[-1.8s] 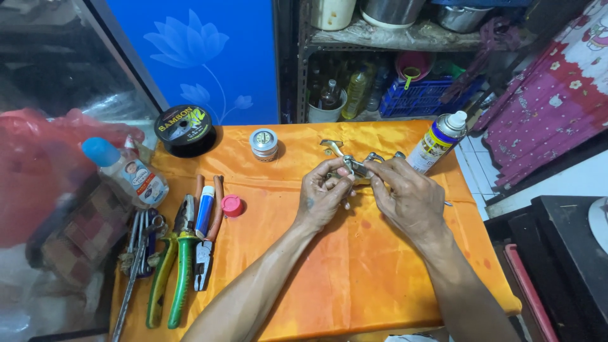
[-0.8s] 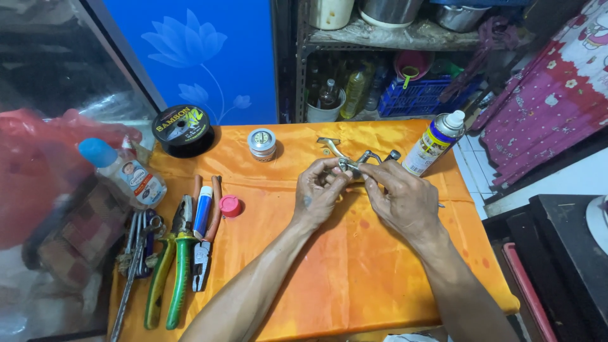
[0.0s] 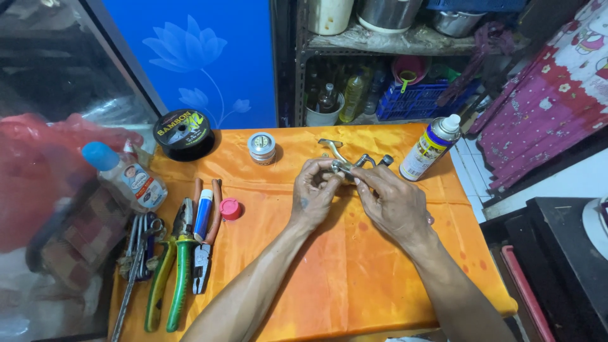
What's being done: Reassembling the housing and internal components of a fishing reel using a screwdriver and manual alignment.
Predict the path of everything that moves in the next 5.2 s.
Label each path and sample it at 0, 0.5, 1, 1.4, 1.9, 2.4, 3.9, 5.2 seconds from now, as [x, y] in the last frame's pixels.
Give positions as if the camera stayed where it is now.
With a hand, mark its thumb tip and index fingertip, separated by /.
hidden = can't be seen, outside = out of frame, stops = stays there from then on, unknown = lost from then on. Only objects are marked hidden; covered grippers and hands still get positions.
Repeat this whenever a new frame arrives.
left hand: [346, 175]/[343, 164] [351, 176]/[346, 166] [343, 175]/[338, 152] [345, 173]/[335, 154] [340, 173]/[337, 164] [336, 170]/[336, 168] [340, 172]/[336, 169] [331, 169]/[332, 168]
right hand: [362, 183]/[351, 171] [361, 182]/[350, 171] [361, 181]/[352, 172] [362, 180]/[351, 169] [364, 180]/[351, 169] [363, 179]/[352, 170] [362, 181]/[350, 171] [386, 171]/[381, 163]

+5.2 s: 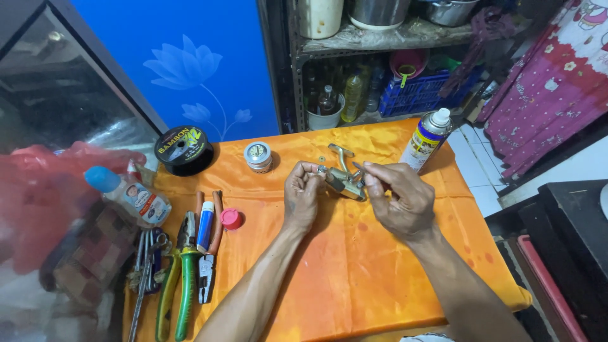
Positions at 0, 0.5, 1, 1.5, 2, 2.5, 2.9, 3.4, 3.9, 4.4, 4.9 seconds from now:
thin red-grip screwdriver: [385, 184] hidden hidden hidden hidden [369, 190] [426, 180] [426, 180] [404, 170] hidden hidden
left hand: [323, 174]/[323, 172] [316, 174]/[321, 175] [316, 174]/[319, 169] [339, 178]/[326, 170] [335, 177]/[326, 173] [332, 176]/[324, 170] [322, 176]/[318, 171] [324, 178]/[320, 171] [328, 182]/[322, 173] [328, 183]/[326, 175] [336, 183]/[328, 177]
right hand: [371, 172]/[364, 165] [359, 184]/[355, 176] [345, 187]/[333, 179] [348, 187]/[336, 177] [346, 188]/[333, 179] [353, 186]/[349, 180] [406, 179]/[396, 172] [406, 179]/[398, 167] [384, 155]/[379, 143] [343, 189]/[332, 180] [346, 188]/[336, 182]

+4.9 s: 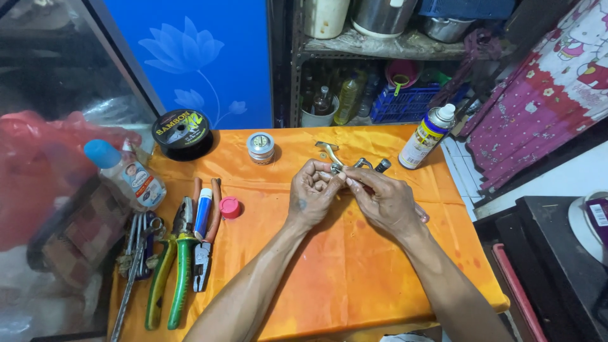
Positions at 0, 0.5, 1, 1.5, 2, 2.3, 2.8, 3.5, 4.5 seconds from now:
left hand: [343, 177]/[334, 171] [344, 177]/[334, 171] [344, 179]/[333, 171] [345, 179]/[333, 171] [346, 179]/[335, 171] [344, 178]/[337, 171] [331, 174]/[335, 173] [332, 171]/[335, 168] [321, 167]/[322, 166]

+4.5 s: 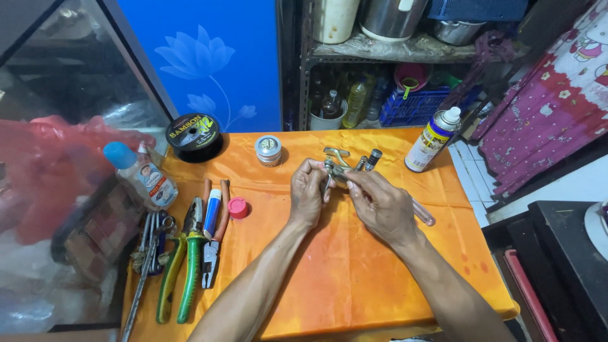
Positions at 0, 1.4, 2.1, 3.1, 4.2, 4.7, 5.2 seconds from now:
thin red-grip screwdriver: hidden [368, 194] [363, 197] [371, 206] [376, 195] [373, 196] [373, 202]
left hand: [325, 169]/[326, 168] [332, 176]/[332, 174] [335, 168]/[334, 167] [323, 169]/[332, 169] [334, 178]/[336, 171] [343, 182]/[341, 173] [342, 181]/[340, 173]
right hand: [354, 183]/[342, 173] [353, 184]/[347, 180] [345, 188]/[339, 181] [371, 186]/[372, 174] [348, 181]/[349, 172] [349, 181]/[349, 177] [349, 186]/[346, 181]

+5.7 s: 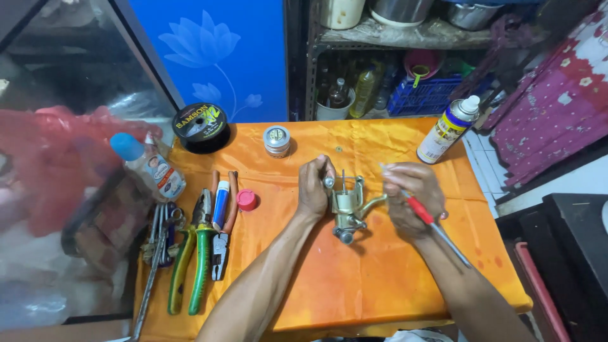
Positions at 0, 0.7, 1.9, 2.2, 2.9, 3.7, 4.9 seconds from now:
metallic spinning fishing reel: [345, 206] [343, 213] [342, 201] [341, 198] [339, 195] [344, 175] [357, 184]
thin red-grip screwdriver: [420, 210] [378, 214] [414, 187] [394, 186] [388, 195] [409, 190] [410, 191]
left hand: [320, 156]/[332, 181] [323, 153]/[334, 183] [305, 148]/[319, 177] [296, 147]/[312, 176] [296, 144]/[331, 150] [365, 185]/[339, 139] [354, 171]/[354, 155]
right hand: [388, 184]/[386, 175] [344, 198]/[345, 196] [395, 161]/[390, 153] [374, 166]/[360, 162] [355, 185]/[361, 175] [380, 163]/[376, 156] [382, 164]/[380, 149]

